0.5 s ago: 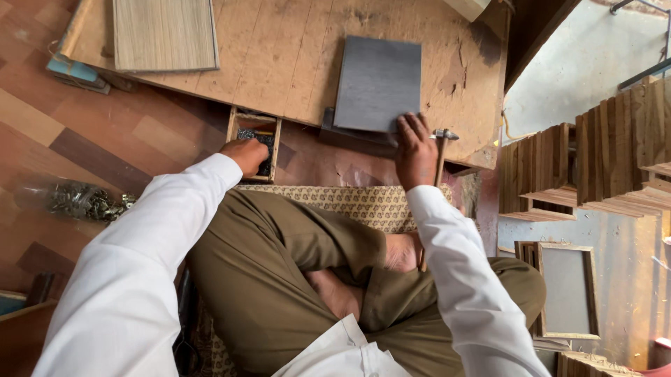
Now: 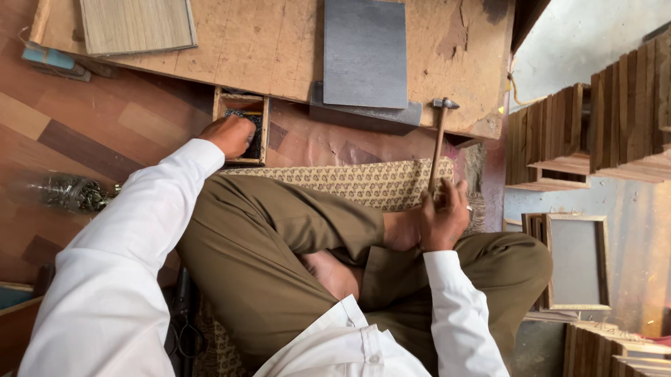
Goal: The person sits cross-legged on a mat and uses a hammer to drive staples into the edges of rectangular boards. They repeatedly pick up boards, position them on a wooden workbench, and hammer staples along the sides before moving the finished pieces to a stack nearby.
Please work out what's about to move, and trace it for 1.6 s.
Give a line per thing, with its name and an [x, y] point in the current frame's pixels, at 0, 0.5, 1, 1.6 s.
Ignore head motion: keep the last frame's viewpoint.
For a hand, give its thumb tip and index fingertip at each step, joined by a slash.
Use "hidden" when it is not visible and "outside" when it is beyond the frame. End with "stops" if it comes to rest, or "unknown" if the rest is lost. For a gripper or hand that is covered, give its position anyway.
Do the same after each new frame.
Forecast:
pinch of small metal staples: hidden [281, 103] [367, 94] [365, 97]
left hand: [243, 141]/[250, 139] [288, 108]/[291, 105] [367, 94]/[372, 96] [370, 99]/[372, 100]
right hand: [425, 189]/[442, 174] [427, 205]/[439, 186] [429, 204]/[433, 192] [426, 200]/[418, 196]

